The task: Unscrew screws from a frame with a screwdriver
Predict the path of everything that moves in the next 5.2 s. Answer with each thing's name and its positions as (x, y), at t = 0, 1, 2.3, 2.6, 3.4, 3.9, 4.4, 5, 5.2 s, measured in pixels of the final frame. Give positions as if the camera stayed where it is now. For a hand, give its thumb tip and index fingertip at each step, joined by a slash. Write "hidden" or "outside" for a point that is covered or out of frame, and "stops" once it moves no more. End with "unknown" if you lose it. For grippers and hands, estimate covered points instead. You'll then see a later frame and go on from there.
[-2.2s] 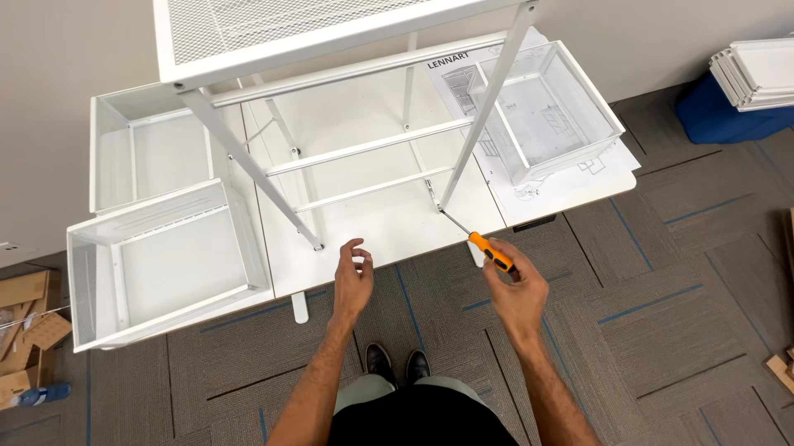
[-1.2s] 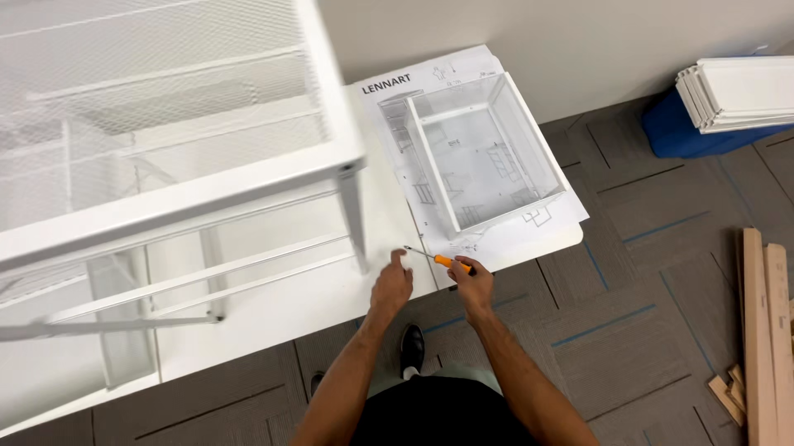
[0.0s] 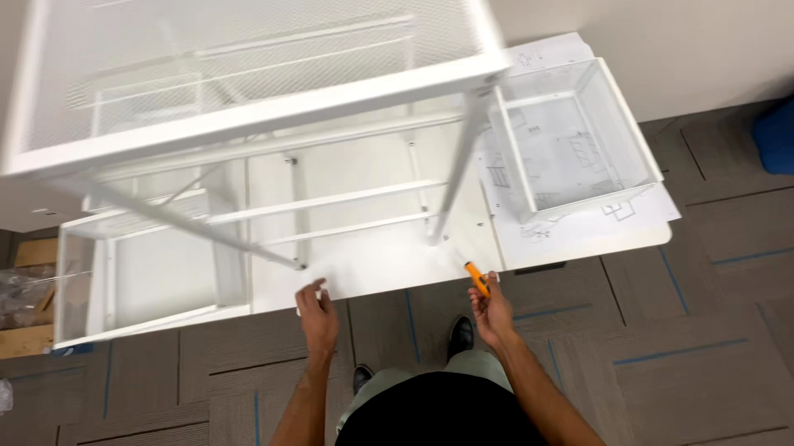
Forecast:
orange-handled screwdriver: (473, 271) (468, 258) (392, 276) (364, 283) (440, 220) (434, 211) (427, 246) (427, 243) (429, 235)
white metal frame with mesh top: (298, 142) (331, 137) (292, 130) (286, 117) (270, 138) (253, 139) (219, 163) stops
left hand: (321, 293)/(322, 280) (252, 237)/(251, 216) (199, 220)/(181, 201) (209, 163)/(185, 128) (240, 239)/(235, 225) (224, 232)/(213, 219) (246, 269)/(237, 249) (358, 187)/(370, 171) (358, 185)/(372, 174)
right hand: (492, 272)/(474, 283) (456, 274)/(463, 256) (356, 274)/(366, 251) (335, 274)/(345, 257) (417, 209)/(426, 196) (407, 210)/(415, 196) (421, 258)/(432, 246) (424, 267)/(438, 240) (427, 260)/(440, 236)

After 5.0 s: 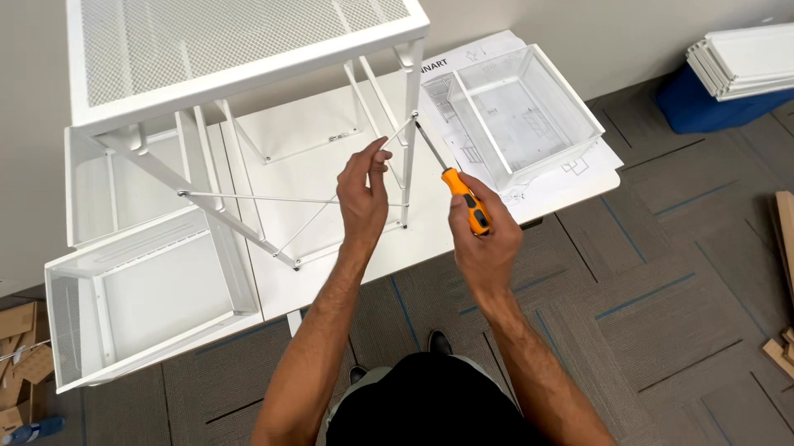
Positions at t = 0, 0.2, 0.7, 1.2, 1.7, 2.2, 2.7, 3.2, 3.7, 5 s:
orange-handled screwdriver: (454, 181) (454, 175) (450, 173) (444, 170) (450, 175) (454, 175) (439, 174) (449, 178) stops
right hand: (456, 201)/(463, 178) (457, 196)/(463, 175) (448, 193)/(463, 165) (445, 187)/(448, 164) (459, 203)/(467, 168) (470, 173)/(437, 175) (448, 192)/(443, 162) (447, 196)/(463, 165) (450, 195)/(437, 170) (445, 197)/(464, 171)

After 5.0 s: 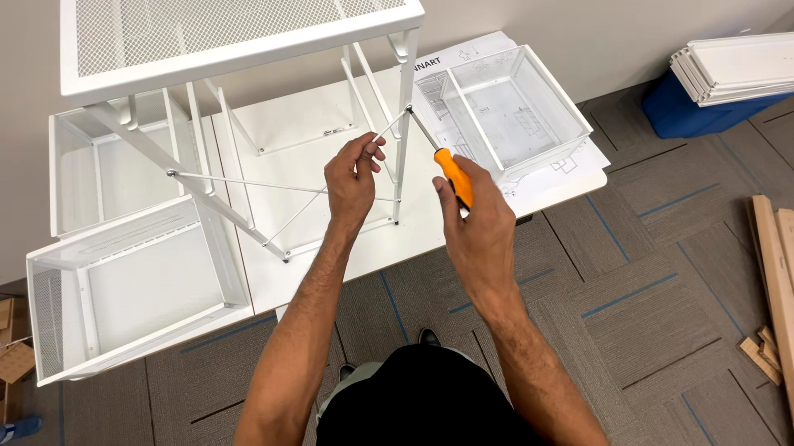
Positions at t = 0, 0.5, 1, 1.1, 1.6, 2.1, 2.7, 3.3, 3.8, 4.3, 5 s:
orange-handled screwdriver: (444, 160) (439, 164) (441, 164) (441, 162) (432, 171) (439, 164) stops
right hand: (438, 183)/(456, 158) (444, 192)/(454, 156) (442, 193)/(447, 163) (430, 193)/(441, 160) (434, 193)/(445, 167) (450, 199)/(435, 168) (450, 191)/(457, 154) (447, 183)/(441, 163) (437, 192)/(459, 167) (452, 186)/(455, 158) (452, 189)/(444, 171)

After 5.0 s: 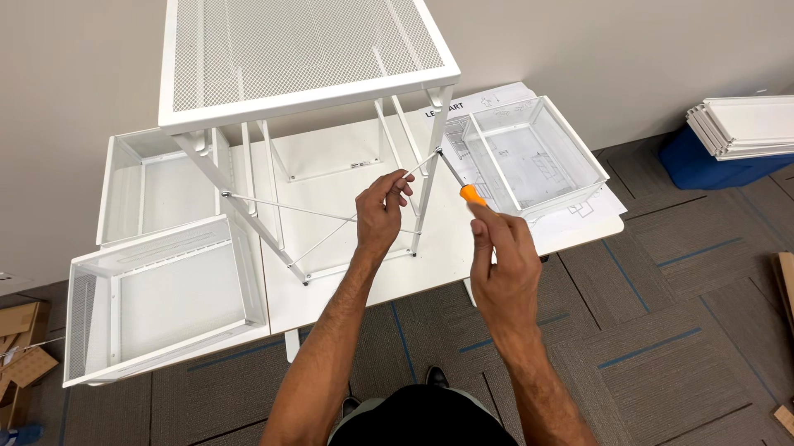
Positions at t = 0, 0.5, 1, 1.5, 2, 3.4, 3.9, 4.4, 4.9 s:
right hand: (480, 222)/(473, 205) (480, 230)/(484, 201) (484, 229)/(490, 196) (481, 227)/(474, 209) (479, 232)/(484, 202) (481, 234)/(486, 204) (485, 233)/(487, 206) (480, 232)/(489, 203) (492, 233)/(500, 199)

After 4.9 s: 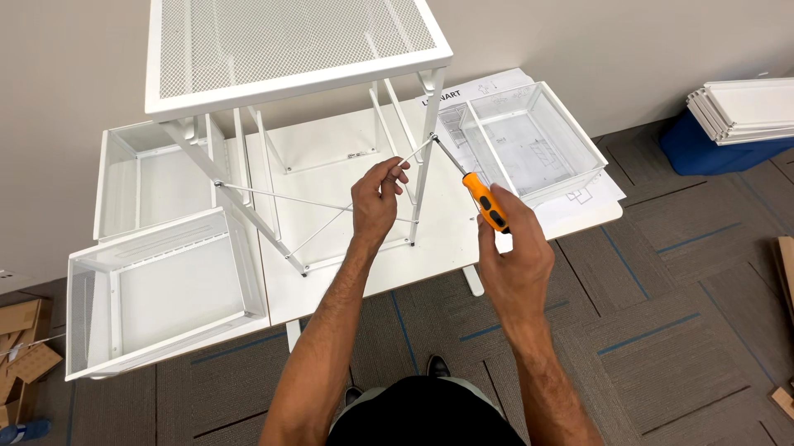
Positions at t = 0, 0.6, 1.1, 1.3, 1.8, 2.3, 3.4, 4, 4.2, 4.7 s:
right hand: (487, 218)/(495, 184) (482, 216)/(493, 189) (481, 215)/(487, 191) (484, 217)/(479, 193) (480, 213)/(497, 193) (479, 213)/(476, 207) (475, 206)/(477, 183) (492, 208)/(471, 183) (490, 206)/(470, 180) (467, 195)/(473, 180)

